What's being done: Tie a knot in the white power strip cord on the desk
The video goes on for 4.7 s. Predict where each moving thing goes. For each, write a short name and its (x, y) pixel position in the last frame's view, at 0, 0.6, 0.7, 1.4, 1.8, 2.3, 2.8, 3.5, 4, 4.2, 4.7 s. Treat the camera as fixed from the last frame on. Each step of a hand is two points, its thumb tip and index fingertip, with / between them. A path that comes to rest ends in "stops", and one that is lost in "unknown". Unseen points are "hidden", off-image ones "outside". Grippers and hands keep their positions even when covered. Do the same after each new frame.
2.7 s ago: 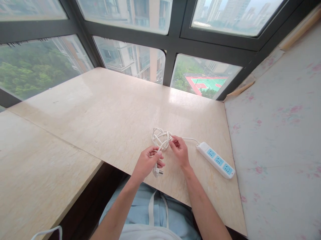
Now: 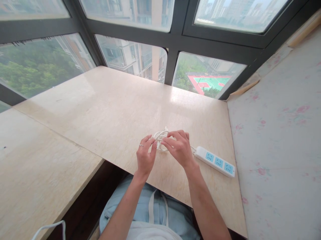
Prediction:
white power strip with cord: (161, 138) (163, 139) (164, 138) (161, 138) (160, 137) (157, 139) (156, 141) (157, 141) (152, 145) (154, 147) (158, 156)
left hand: (155, 144)/(156, 140) (157, 144)/(152, 145) (156, 144)/(152, 145) (146, 141)/(142, 139) (144, 142)/(140, 139) (148, 144)/(151, 146) (145, 142)/(147, 137) (145, 146)/(146, 140) (141, 154)/(143, 146) (146, 153)/(146, 151) (150, 161)/(151, 162)
right hand: (162, 142)/(162, 141) (168, 140)/(167, 140) (172, 140)/(171, 140) (221, 132)/(220, 135) (206, 129)/(206, 130) (185, 133)/(184, 134) (167, 146)/(167, 143) (198, 130)/(200, 131) (191, 130)/(191, 131) (188, 133)/(187, 131) (175, 154)/(171, 147)

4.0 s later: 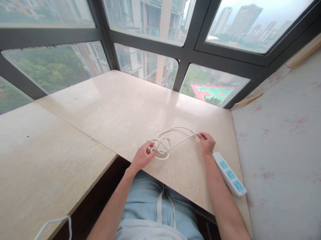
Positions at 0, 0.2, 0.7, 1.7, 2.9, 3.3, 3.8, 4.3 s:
white power strip with cord: (162, 145) (165, 146) (170, 154) (170, 154) (176, 156) stops
left hand: (153, 151)/(155, 145) (158, 150)/(157, 149) (164, 157)/(163, 159) (167, 160)/(163, 150) stops
right hand: (199, 133)/(199, 134) (196, 135)/(195, 134) (185, 154)/(182, 147) (169, 166)/(166, 168) (171, 176)/(170, 171) (175, 168)/(173, 170) (198, 177)/(195, 175) (168, 169)/(167, 168)

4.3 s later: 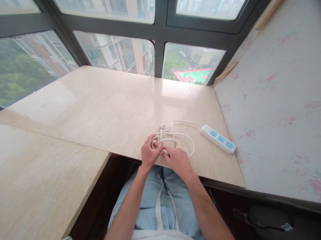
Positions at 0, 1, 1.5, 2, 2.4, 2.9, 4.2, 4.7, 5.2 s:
white power strip with cord: (168, 140) (164, 138) (166, 135) (168, 134) (168, 136) (167, 137) (154, 125) (156, 132) (163, 135)
left hand: (161, 143)/(156, 135) (154, 142)/(149, 134) (154, 140)/(149, 133) (155, 142)/(150, 135) (152, 140)/(152, 137) (147, 133)/(151, 138) (130, 131)/(130, 132) (130, 123)/(130, 122) (165, 129)/(168, 129)
right hand: (164, 152)/(163, 152) (174, 158)/(172, 160) (215, 145)/(211, 148) (217, 139)/(214, 142) (211, 134)/(209, 137) (209, 138)/(215, 133) (176, 125)/(175, 126) (174, 128)/(172, 130) (189, 124)/(181, 121)

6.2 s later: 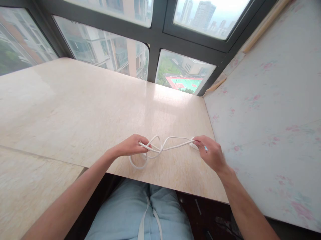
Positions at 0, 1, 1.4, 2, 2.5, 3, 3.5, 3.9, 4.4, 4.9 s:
white power strip with cord: (159, 148) (163, 150) (159, 148) (162, 144) (163, 146) (160, 146) (156, 149) (157, 153) (156, 151) (149, 139)
left hand: (148, 150)/(151, 151) (161, 167)/(164, 156) (159, 139)/(161, 139) (162, 134)/(164, 137) (160, 141)/(165, 144) (150, 136)/(152, 139) (146, 128)/(145, 132) (157, 127)/(156, 132) (103, 116)/(102, 118) (67, 132)/(60, 130)
right hand: (196, 142)/(192, 142) (174, 144)/(173, 148) (172, 139)/(172, 142) (173, 133)/(171, 126) (171, 137)/(168, 138) (178, 133)/(177, 135) (176, 137)/(175, 140) (172, 142)/(170, 146) (173, 140)/(172, 143) (175, 125)/(174, 128)

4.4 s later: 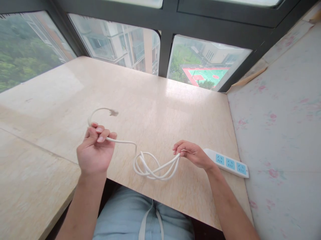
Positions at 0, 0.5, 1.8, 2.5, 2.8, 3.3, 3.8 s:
white power strip with cord: (155, 169) (151, 148) (158, 144) (161, 131) (157, 133) (156, 134) (153, 140)
left hand: (97, 124)/(94, 126) (67, 137)/(58, 136) (135, 163)/(139, 153) (115, 134)/(117, 132) (114, 132)/(117, 134) (124, 157)/(125, 148) (141, 162)/(145, 161)
right hand: (180, 153)/(178, 156) (185, 133)/(183, 135) (189, 135)/(187, 135) (215, 129)/(218, 129) (202, 131)/(204, 131) (193, 134)/(199, 124) (170, 153)/(165, 150)

